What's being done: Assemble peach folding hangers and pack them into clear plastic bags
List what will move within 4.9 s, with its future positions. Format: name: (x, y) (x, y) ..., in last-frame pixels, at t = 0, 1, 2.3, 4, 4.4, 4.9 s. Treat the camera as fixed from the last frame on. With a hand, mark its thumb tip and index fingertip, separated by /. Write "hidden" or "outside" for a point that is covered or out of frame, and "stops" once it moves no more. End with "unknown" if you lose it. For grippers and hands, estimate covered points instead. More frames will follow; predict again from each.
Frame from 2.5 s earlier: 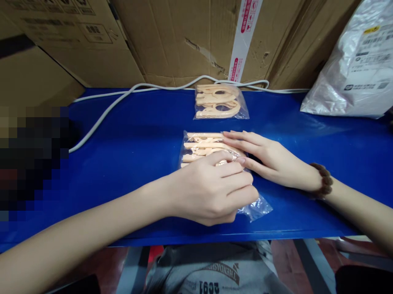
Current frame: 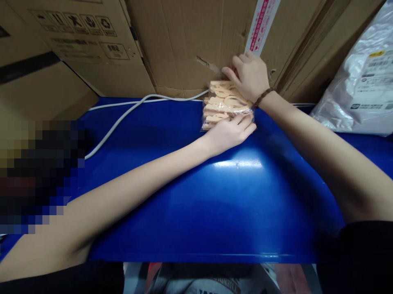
clear plastic hanger bag: (226, 102) (224, 102) (233, 109) stops
left hand: (247, 125)/(249, 122) (239, 119)/(248, 113) (228, 172)/(226, 144) (324, 244)/(366, 241) (223, 165)/(226, 142) (224, 167)/(226, 144)
right hand: (225, 64)/(233, 69) (226, 82)/(236, 90) (242, 179)/(232, 149) (264, 159)/(254, 149) (248, 174)/(237, 149) (246, 176)/(237, 147)

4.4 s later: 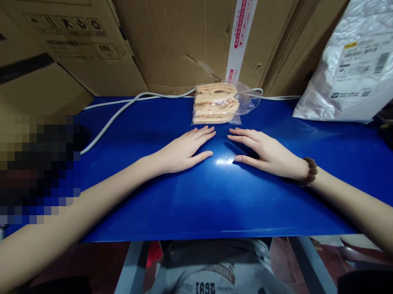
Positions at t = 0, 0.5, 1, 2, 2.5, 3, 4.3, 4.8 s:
clear plastic hanger bag: (221, 100) (221, 100) (221, 100) (218, 100) (220, 100) (227, 110) (235, 149) (334, 161)
right hand: (235, 159)/(226, 138) (234, 162)/(226, 137) (234, 161)/(226, 137) (239, 108)/(230, 107) (234, 92)/(235, 100) (237, 93)/(222, 99) (267, 117)/(255, 135) (345, 133)/(341, 129)

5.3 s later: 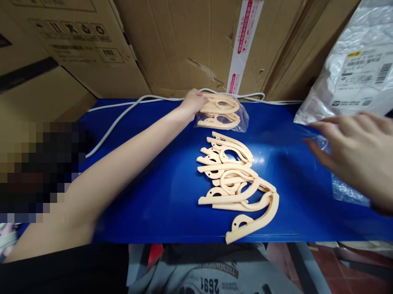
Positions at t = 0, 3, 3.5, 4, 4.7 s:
clear plastic hanger bag: (222, 113) (350, 128) stops
peach folding hanger: hidden (226, 156) (226, 161) (262, 117) (308, 92)
small peach hanger clip: hidden hidden hidden (226, 87) (200, 116)
left hand: (209, 102)/(206, 98) (236, 214)/(248, 159) (208, 155)/(208, 151) (231, 77)/(228, 98) (204, 100)/(203, 102)

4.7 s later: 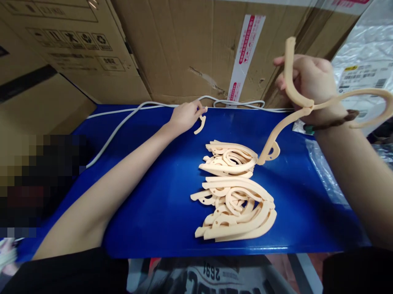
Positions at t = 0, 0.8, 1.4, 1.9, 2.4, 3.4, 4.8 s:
peach folding hanger: (307, 108) (224, 98) (205, 110) (228, 106) (249, 76) (278, 103) (260, 101)
peach hanger hook: hidden hidden hidden (217, 117) (225, 108) (226, 121) (225, 121)
peach hanger arm: hidden (236, 101) (248, 114) (250, 121) stops
small peach hanger clip: hidden hidden hidden hidden hidden (284, 148) (205, 122)
left hand: (205, 109)/(203, 110) (226, 119)/(235, 110) (214, 86)/(216, 105) (221, 94)/(223, 103) (227, 83)/(229, 97) (225, 116)/(220, 124) (212, 113)/(208, 111)
right hand: (289, 62)/(275, 62) (241, 103)/(237, 106) (255, 116)/(258, 113) (238, 101)/(240, 113) (253, 77)/(249, 73) (278, 68)/(271, 75) (256, 88)/(257, 88)

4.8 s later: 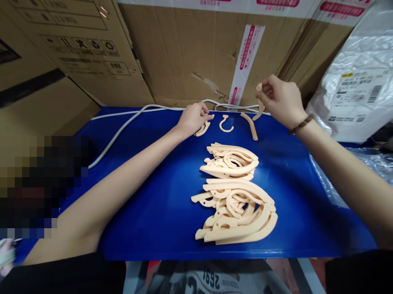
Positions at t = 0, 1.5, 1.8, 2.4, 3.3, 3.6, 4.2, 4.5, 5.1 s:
peach folding hanger: (260, 105) (254, 123) (254, 123) (254, 123) (254, 123) (254, 123) hidden hidden hidden
peach folding hanger: (233, 154) (235, 153) (247, 139) (265, 97) (296, 122) (246, 100) (228, 107) (217, 115) (208, 124)
peach hanger arm: hidden hidden hidden hidden hidden hidden (241, 106) (247, 108) (256, 121)
left hand: (213, 116)/(209, 114) (218, 148)/(214, 147) (227, 123)/(227, 118) (243, 73)/(239, 93) (201, 108)/(193, 112) (227, 92)/(234, 121) (233, 115)/(241, 114) (223, 123)/(225, 120) (225, 97)/(219, 116)
right hand: (257, 93)/(257, 92) (232, 148)/(231, 148) (237, 125)/(241, 132) (263, 79)/(261, 74) (273, 88)/(266, 87) (296, 81)/(294, 83) (244, 109)/(242, 106) (249, 109)/(249, 120) (247, 120)/(257, 118)

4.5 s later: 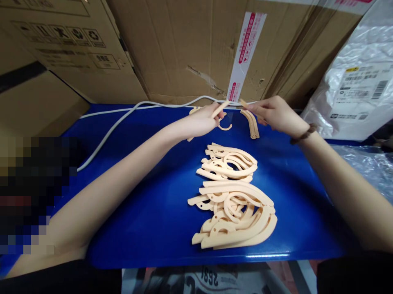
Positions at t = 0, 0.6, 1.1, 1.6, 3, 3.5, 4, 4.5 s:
peach folding hanger: (215, 113) (206, 123) (226, 117) (249, 97) (265, 94) (232, 109) (246, 113) (266, 119)
peach hanger arm: (247, 105) (256, 119) (257, 121) stops
left hand: (221, 121)/(223, 118) (223, 93)/(218, 114) (217, 93)/(219, 106) (230, 87)/(229, 107) (241, 93)/(240, 108) (224, 100)/(228, 112) (228, 107)/(229, 121) (206, 111)/(200, 110)
right hand: (249, 106)/(249, 118) (247, 117)/(257, 115) (235, 102)/(232, 118) (247, 96)/(246, 95) (288, 76)/(296, 71) (240, 112)/(241, 115) (244, 110)/(246, 121) (267, 120)/(263, 120)

